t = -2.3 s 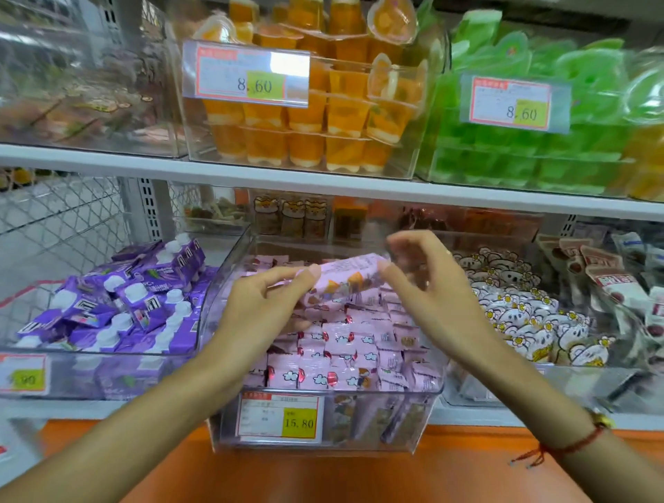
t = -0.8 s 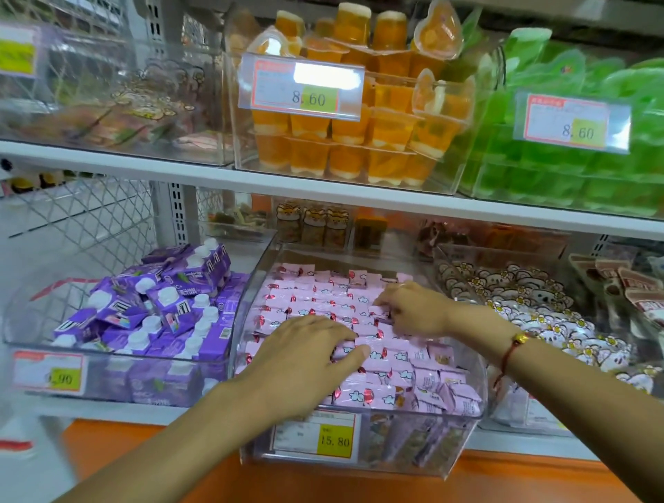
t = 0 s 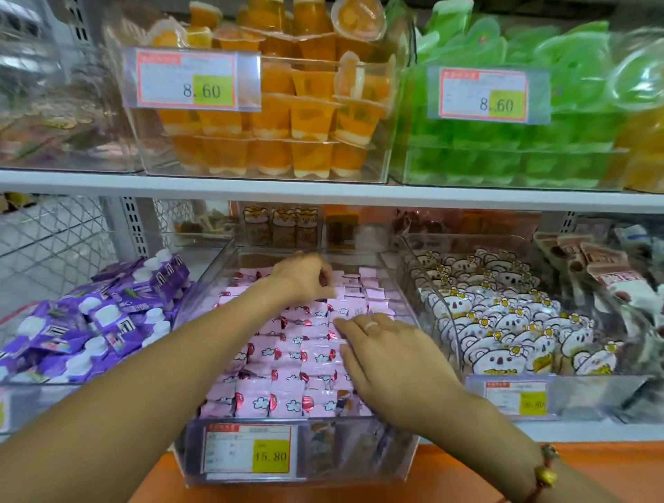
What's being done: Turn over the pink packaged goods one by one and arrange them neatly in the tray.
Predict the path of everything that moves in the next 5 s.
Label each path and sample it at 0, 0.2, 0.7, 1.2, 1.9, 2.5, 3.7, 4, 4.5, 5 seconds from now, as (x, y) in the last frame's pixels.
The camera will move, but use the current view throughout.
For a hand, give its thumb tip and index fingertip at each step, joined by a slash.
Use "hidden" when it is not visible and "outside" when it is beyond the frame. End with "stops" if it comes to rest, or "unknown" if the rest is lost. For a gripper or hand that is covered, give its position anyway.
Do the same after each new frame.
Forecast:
pink snack packet: (337, 282) (336, 274) (323, 310) (332, 284) (348, 267) (333, 297) hidden hidden hidden hidden
pink snack packet: hidden hidden hidden hidden hidden hidden (335, 283) (333, 271) (308, 282) (347, 302)
left hand: (337, 288)/(333, 285) (340, 249)/(336, 253) (284, 292)/(298, 290) (297, 270)/(296, 250) (290, 330)/(287, 308) (283, 323)/(282, 299) (336, 280)/(331, 276) (332, 254)/(329, 257) (264, 259)/(279, 259) (274, 266)/(293, 269)
right hand: (337, 339)/(328, 306) (338, 342)/(329, 312) (320, 336)/(335, 285) (371, 259)/(337, 301) (341, 260)/(344, 248) (328, 307)/(327, 285) (324, 339)/(322, 312) (350, 314)/(346, 296) (402, 322)/(394, 298) (352, 299)/(343, 298)

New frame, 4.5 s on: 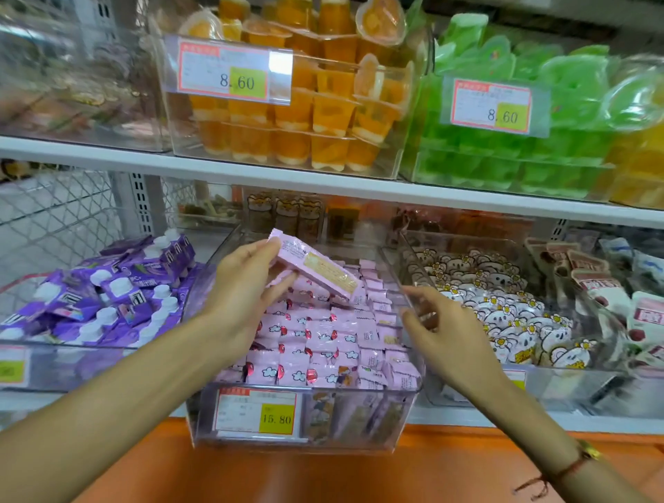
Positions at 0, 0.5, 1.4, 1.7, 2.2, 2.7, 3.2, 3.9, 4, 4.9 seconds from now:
pink snack packet: (316, 267) (355, 285) (341, 235) (339, 241) (337, 263) hidden hidden hidden hidden hidden
pink snack packet: hidden hidden hidden hidden hidden hidden (337, 270) (334, 237) (328, 226) (370, 240)
left hand: (278, 243)/(290, 243) (289, 248)/(304, 253) (346, 248)/(345, 211) (349, 248)/(342, 221) (343, 265)/(342, 249) (330, 248)/(335, 248) (341, 268)/(339, 264) (328, 209)/(328, 214) (308, 202)/(313, 204) (331, 223)/(347, 251)
right hand: (400, 309)/(394, 288) (360, 282)/(351, 282) (383, 275)/(390, 247) (393, 295)/(392, 272) (400, 305)/(387, 276) (399, 308)/(399, 295) (400, 307)/(399, 294) (403, 291)/(398, 296) (402, 284)/(400, 290) (385, 242)/(384, 240)

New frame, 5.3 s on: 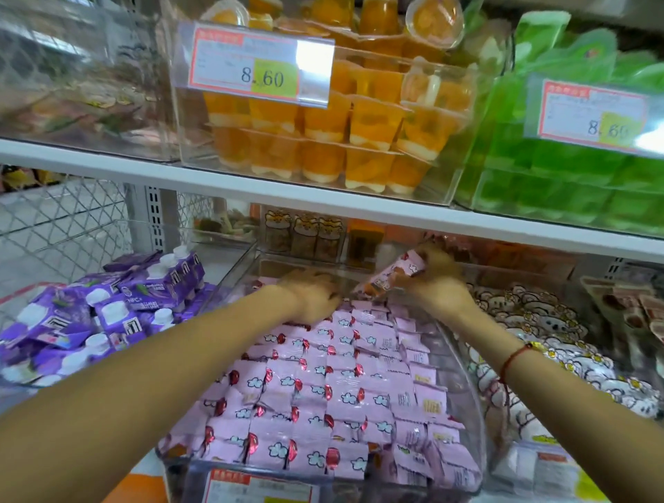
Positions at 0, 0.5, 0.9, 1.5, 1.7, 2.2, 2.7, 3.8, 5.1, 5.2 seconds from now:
pink snack packet: (390, 275) (363, 287) (359, 290) (363, 295) stops
pink snack packet: hidden hidden hidden hidden (413, 454) (415, 477) (396, 374) (447, 445) outside outside
left hand: (340, 295)/(337, 304) (337, 276)/(352, 266) (358, 289)/(364, 276) (354, 279)/(365, 271) (380, 354)/(394, 350) (431, 466)/(419, 446) (338, 311)/(351, 317) (375, 456)/(387, 433) (410, 449)/(394, 387) (410, 451)/(390, 387)
right hand: (389, 276)/(405, 250) (373, 293)/(358, 272) (447, 379)/(425, 362) (447, 386)/(461, 318) (440, 398)/(427, 376) (436, 473)/(422, 453) (397, 440)/(406, 348) (442, 450)/(440, 385) (403, 394)/(409, 397) (410, 386)/(418, 386)

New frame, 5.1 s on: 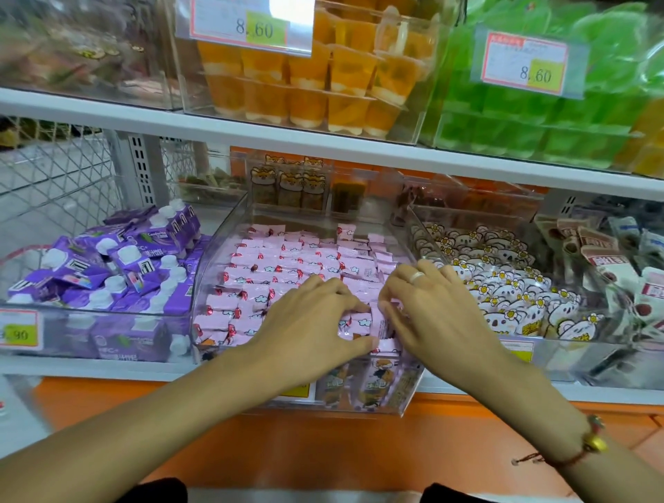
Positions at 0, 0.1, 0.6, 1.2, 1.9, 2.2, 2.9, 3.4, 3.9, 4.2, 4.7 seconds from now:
pink snack packet: (378, 319) (380, 314) (420, 261) (386, 256) (414, 261) (389, 304) (386, 318) stops
pink snack packet: hidden hidden hidden hidden hidden hidden hidden (382, 294) (417, 234) (382, 259) (390, 245)
left hand: (384, 334)/(373, 298) (384, 335)/(370, 298) (355, 256)/(371, 234) (350, 231)/(356, 252) (359, 302)/(368, 284) (353, 314)/(359, 306) (352, 308)/(365, 283) (352, 311)/(375, 296) (357, 300)/(366, 275) (372, 291)/(373, 248) (330, 217)/(364, 259)
right hand: (379, 298)/(384, 302) (384, 291)/(391, 293) (477, 242)/(462, 246) (449, 228)/(444, 221) (397, 278)/(434, 227) (369, 312)/(391, 269) (384, 271)/(368, 268) (374, 280)/(378, 279) (464, 204)/(465, 211) (437, 237)/(429, 242) (409, 231)/(400, 233)

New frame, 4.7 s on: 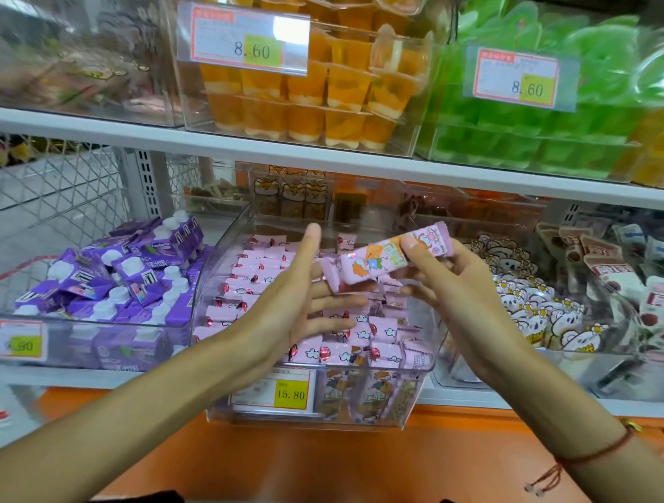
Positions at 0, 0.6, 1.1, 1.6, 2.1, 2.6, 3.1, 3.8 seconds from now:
pink snack packet: (387, 256) (407, 244) (390, 278) (439, 238) (411, 278) (389, 289) (379, 311) hidden
left hand: (327, 230)/(361, 271) (362, 309)/(369, 279) (363, 323)/(374, 308) (363, 303)/(373, 297) (374, 320)/(389, 302) (348, 311)/(359, 308) (361, 316)/(374, 297) (372, 327)/(376, 310)
right hand: (405, 243)/(397, 244) (410, 250)/(442, 194) (394, 280)/(392, 245) (448, 236)/(481, 214) (409, 281)/(434, 256) (392, 295)/(395, 266) (384, 291)/(364, 292) (387, 238)/(387, 248)

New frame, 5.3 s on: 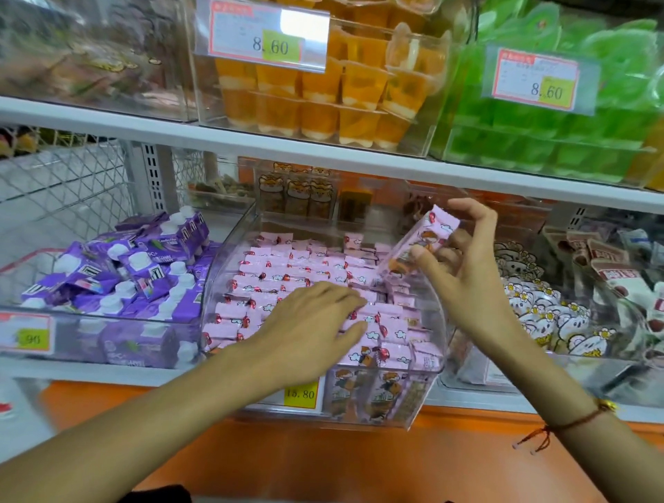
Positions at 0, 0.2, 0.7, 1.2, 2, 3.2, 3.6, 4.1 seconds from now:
pink snack packet: (417, 247) (398, 265) (386, 274) (381, 300) hidden hidden hidden hidden
pink snack packet: hidden hidden hidden hidden (379, 278) (386, 253) (375, 253) (410, 236)
left hand: (370, 318)/(372, 286) (369, 317)/(371, 288) (371, 317)/(372, 290) (370, 318)/(373, 289) (372, 301)/(382, 285) (346, 250)/(364, 265) (358, 244)/(347, 265) (367, 301)/(362, 250)
right hand: (413, 246)/(441, 206) (393, 266)/(400, 235) (382, 274)/(385, 247) (378, 294)/(364, 289) (369, 281)/(368, 279) (435, 221)/(415, 209) (425, 242)/(420, 229) (407, 245)/(422, 209)

